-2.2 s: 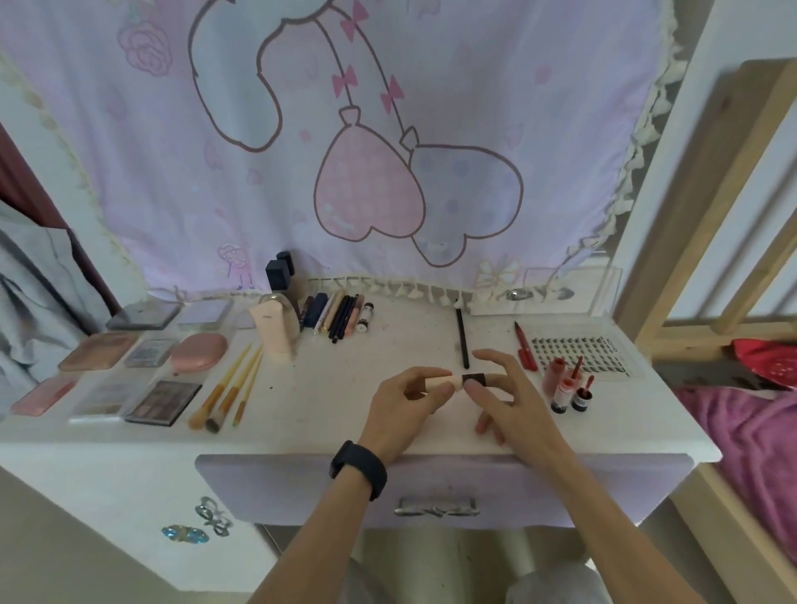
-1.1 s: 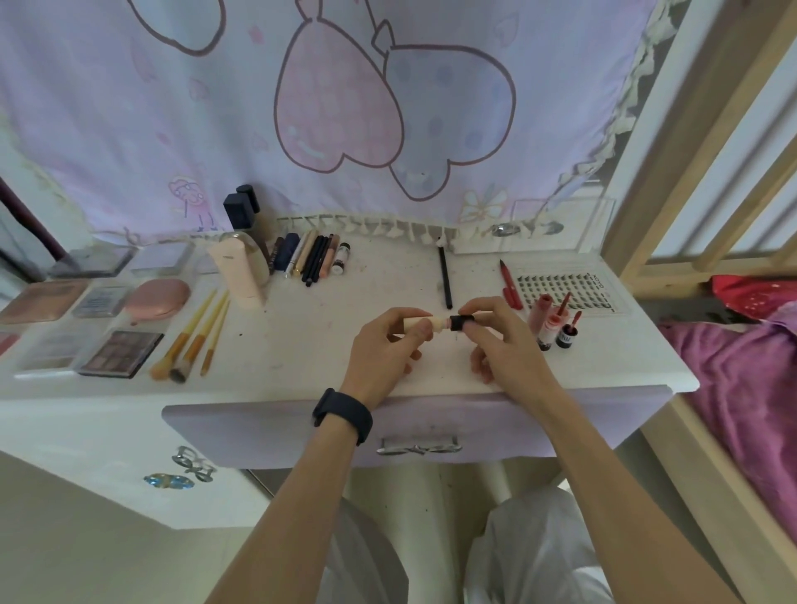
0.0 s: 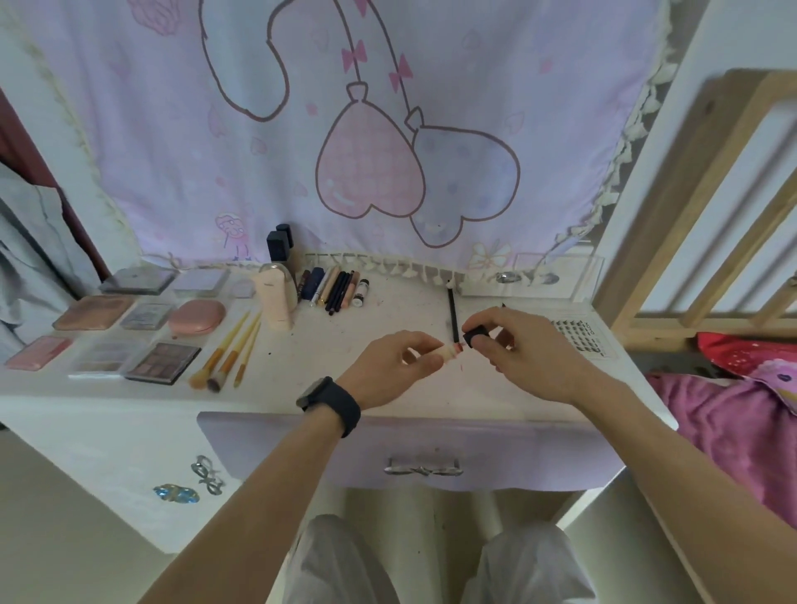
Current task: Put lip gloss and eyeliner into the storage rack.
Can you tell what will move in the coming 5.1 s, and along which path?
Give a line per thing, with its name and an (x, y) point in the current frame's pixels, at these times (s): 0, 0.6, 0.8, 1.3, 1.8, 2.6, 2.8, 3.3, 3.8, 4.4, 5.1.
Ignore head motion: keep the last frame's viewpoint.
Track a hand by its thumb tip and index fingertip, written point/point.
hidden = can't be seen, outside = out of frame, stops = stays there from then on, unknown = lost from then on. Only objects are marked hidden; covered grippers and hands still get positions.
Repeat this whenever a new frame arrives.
cream lip gloss tube: (440, 355) (434, 345) (434, 328) (532, 376) (553, 385) stops
black lip gloss cap with wand: (476, 335) (504, 332) (535, 332) (619, 399) (583, 378) (568, 388) stops
white lip gloss tube with black base: (359, 296) (359, 296) (359, 296) (359, 296) (359, 296) (359, 296) (359, 296) (359, 296) (359, 296) (373, 320) (396, 357)
black and white lip gloss cap with wand: (364, 284) (364, 284) (364, 284) (364, 284) (364, 284) (364, 284) (364, 284) (364, 284) (364, 284) (389, 317) (422, 358)
left hand: (443, 351)/(446, 350) (435, 344)/(442, 342) (431, 334)/(437, 333) (544, 388)/(529, 376) (566, 388)/(549, 379) (559, 394)/(541, 386) (556, 397)/(537, 387) (413, 373)/(418, 364) (364, 327)/(365, 303) (361, 302)/(357, 284) (399, 359)/(403, 339)
right hand: (474, 335)/(461, 329) (508, 337)/(495, 325) (541, 340)/(536, 323) (627, 402)/(616, 397) (583, 385)/(584, 374) (566, 396)/(572, 388) (566, 400)/(577, 387) (501, 436)/(500, 424) (387, 395)/(385, 379) (387, 395)/(384, 378) (430, 344)/(421, 364)

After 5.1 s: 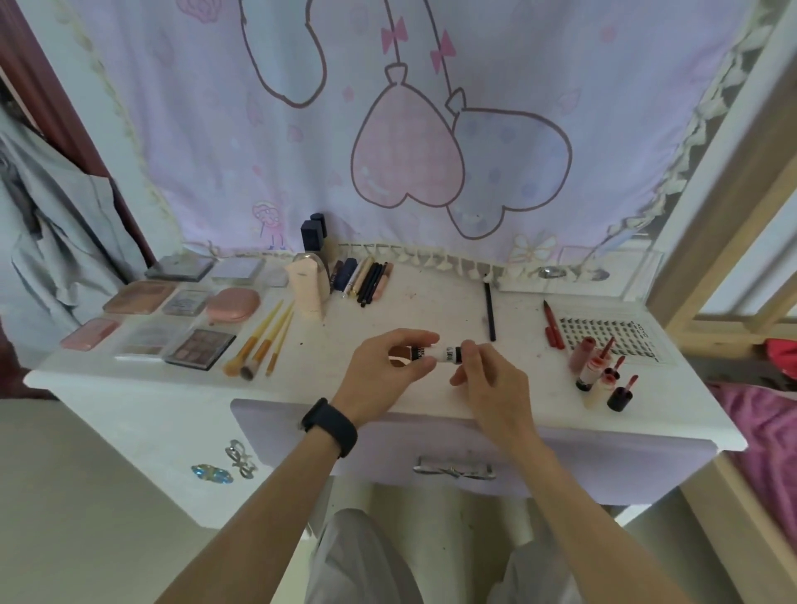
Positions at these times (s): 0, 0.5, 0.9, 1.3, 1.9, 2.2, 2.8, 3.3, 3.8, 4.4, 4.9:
white lip gloss tube with black base: (428, 354) (457, 360) (470, 353) (455, 341) (456, 345) (455, 343) (455, 342) (449, 341) (458, 324) (538, 282) (665, 279)
black and white lip gloss cap with wand: (455, 355) (466, 361) (488, 358) (480, 344) (476, 349) (476, 347) (481, 347) (494, 337) (524, 321) (660, 316) (750, 386)
left hand: (432, 356)/(438, 336) (446, 335)/(442, 367) (471, 354)/(470, 348) (459, 342)/(458, 333) (457, 345)/(458, 336) (455, 343)/(457, 334) (449, 343)/(454, 334) (436, 337)/(452, 342) (445, 324)/(461, 325) (524, 281)/(542, 290) (665, 278)/(647, 278)
right hand: (465, 342)/(455, 362) (472, 336)/(481, 384) (496, 329)/(501, 373) (481, 342)/(486, 323) (483, 343)/(482, 339) (485, 336)/(482, 335) (489, 335)/(481, 336) (487, 335)/(478, 331) (517, 326)/(508, 311) (684, 330)/(666, 313) (765, 386)/(756, 390)

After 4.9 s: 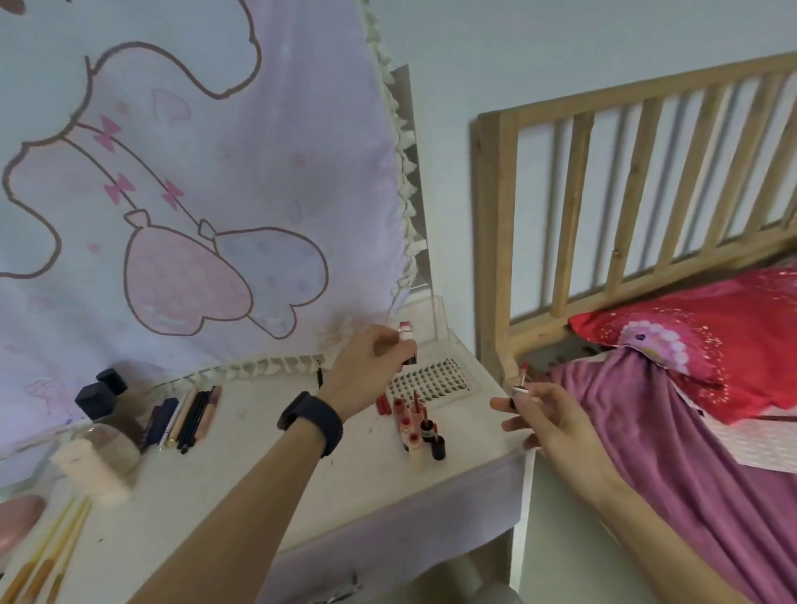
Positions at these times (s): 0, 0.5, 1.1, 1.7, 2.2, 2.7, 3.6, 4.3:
white lip gloss tube with black base: (407, 341) (445, 381) (445, 397) (442, 400) (442, 402) (436, 403) (426, 404) (426, 404)
black and white lip gloss cap with wand: (521, 392) (476, 392) (459, 401) (455, 401) (453, 402) (459, 398) stops
slim peach lip gloss tube: (204, 421) (204, 421) (204, 421) (204, 421) (204, 421) (204, 421) (206, 416) (251, 469)
rose-brown lip gloss cap with wand: (214, 395) (214, 395) (214, 395) (214, 395) (214, 395) (214, 395) (214, 394) (283, 447)
left hand: (412, 338)/(407, 338) (452, 387)/(439, 384) (453, 402)/(440, 388) (446, 402)/(428, 393) (448, 400)/(432, 395) (338, 372)/(341, 372) (221, 443)/(215, 431) (227, 481)/(234, 470)
right hand: (517, 395)/(518, 399) (473, 391)/(478, 388) (458, 396)/(463, 393) (455, 398)/(460, 392) (455, 406)/(462, 392) (415, 405)/(408, 395) (291, 520)/(294, 503) (288, 520)/(296, 497)

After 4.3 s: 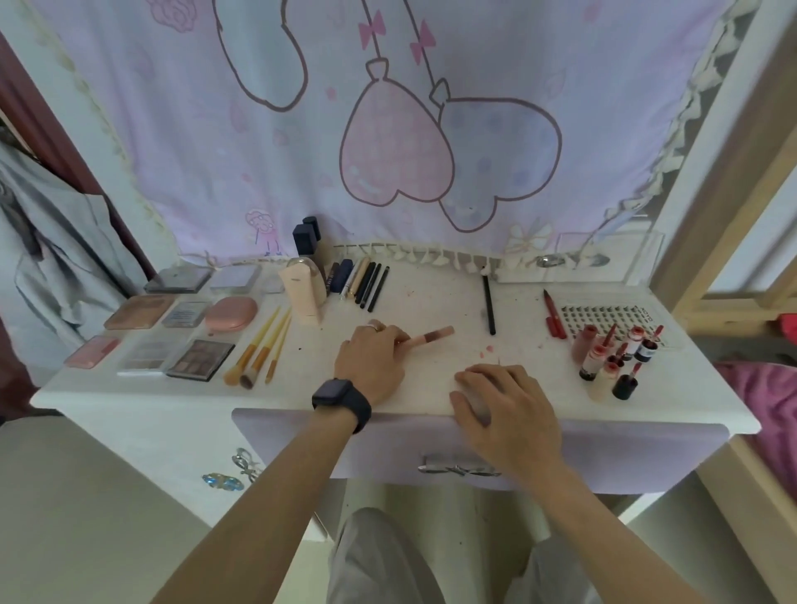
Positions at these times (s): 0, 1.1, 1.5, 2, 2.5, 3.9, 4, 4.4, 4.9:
slim peach lip gloss tube: (415, 341) (450, 349) (450, 347) (449, 348) (451, 347) (446, 344) (445, 345) (436, 339) (428, 322)
rose-brown lip gloss cap with wand: (440, 334) (484, 352) (484, 347) (487, 347) (491, 346) (504, 333) (511, 332) (513, 333) (546, 359)
left hand: (403, 341)/(406, 336) (463, 348)/(462, 342) (460, 344)/(459, 339) (460, 345)/(460, 338) (453, 344)/(455, 338) (437, 330)/(453, 345) (438, 330)/(454, 346) (427, 328)/(444, 341) (421, 320)/(434, 322)
right hand: (458, 394)/(463, 377) (498, 328)/(481, 361) (491, 338)/(492, 329) (498, 332)/(492, 342) (504, 335)/(496, 340) (515, 330)/(504, 326) (521, 332)/(508, 327) (520, 339)/(505, 326) (561, 377)/(546, 361)

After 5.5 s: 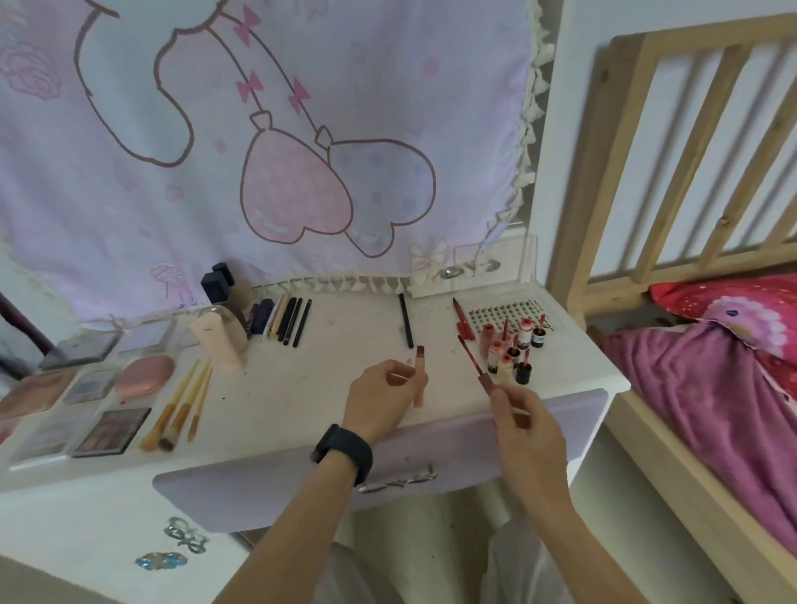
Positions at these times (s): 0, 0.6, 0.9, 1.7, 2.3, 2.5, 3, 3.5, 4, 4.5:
slim peach lip gloss tube: (420, 376) (447, 382) (459, 374) (470, 372) stops
slim black eyeliner pen: (301, 323) (301, 323) (301, 323) (301, 323) (301, 323) (301, 323) (301, 323) (301, 323) (311, 339) (328, 336)
left hand: (424, 367)/(419, 372) (460, 372)/(449, 398) (464, 361)/(458, 394) (476, 360)/(470, 388) (479, 356)/(471, 386) (476, 357)/(471, 383) (336, 369)/(332, 359) (312, 347)/(306, 343) (290, 359)/(290, 357) (324, 368)/(335, 364)
right hand: (498, 391)/(492, 385) (481, 381)/(482, 382) (471, 385)/(478, 385) (487, 394)/(491, 391) (486, 393)/(494, 390) (490, 398)/(496, 392) (404, 413)/(400, 398) (352, 414)/(350, 401) (351, 413)/(350, 402) (361, 382)/(361, 375)

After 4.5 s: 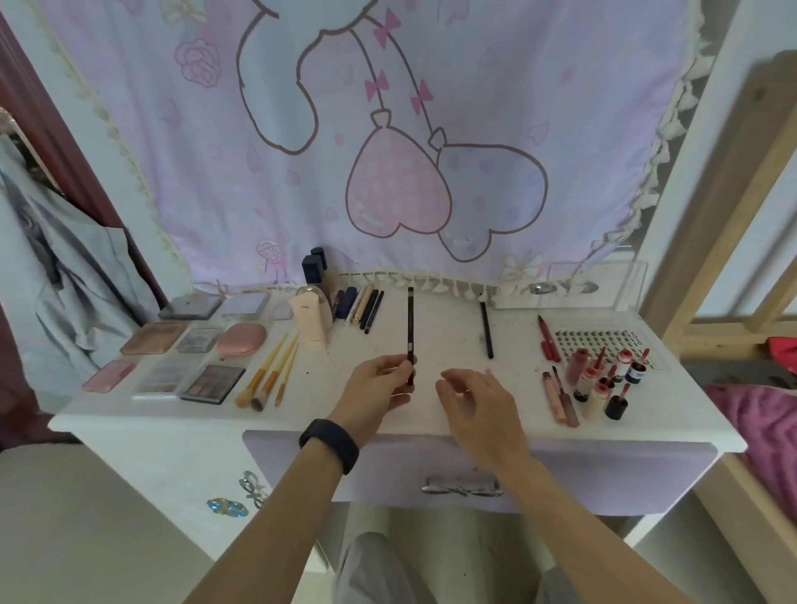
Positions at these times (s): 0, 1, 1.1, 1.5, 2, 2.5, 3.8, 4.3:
slim black eyeliner pen: (411, 331) (435, 362) (444, 372) (453, 393) (433, 353) (528, 333) (559, 340) (569, 322)
small black eyeliner cap: (411, 296) (466, 375) (475, 380) (491, 395) (535, 362) (729, 350) (677, 356) (582, 336)
left hand: (407, 362)/(417, 360) (399, 327)/(405, 335) (413, 346)/(416, 353) (421, 389)/(424, 391) (435, 363)/(442, 367) (534, 331)/(529, 341) (563, 309)/(563, 311) (585, 331)/(584, 334)
right hand: (440, 383)/(440, 376) (472, 372)/(460, 392) (479, 373)/(472, 400) (493, 386)/(507, 420) (542, 380)/(536, 376) (721, 362)/(721, 363) (678, 372)/(673, 361) (590, 353)/(611, 342)

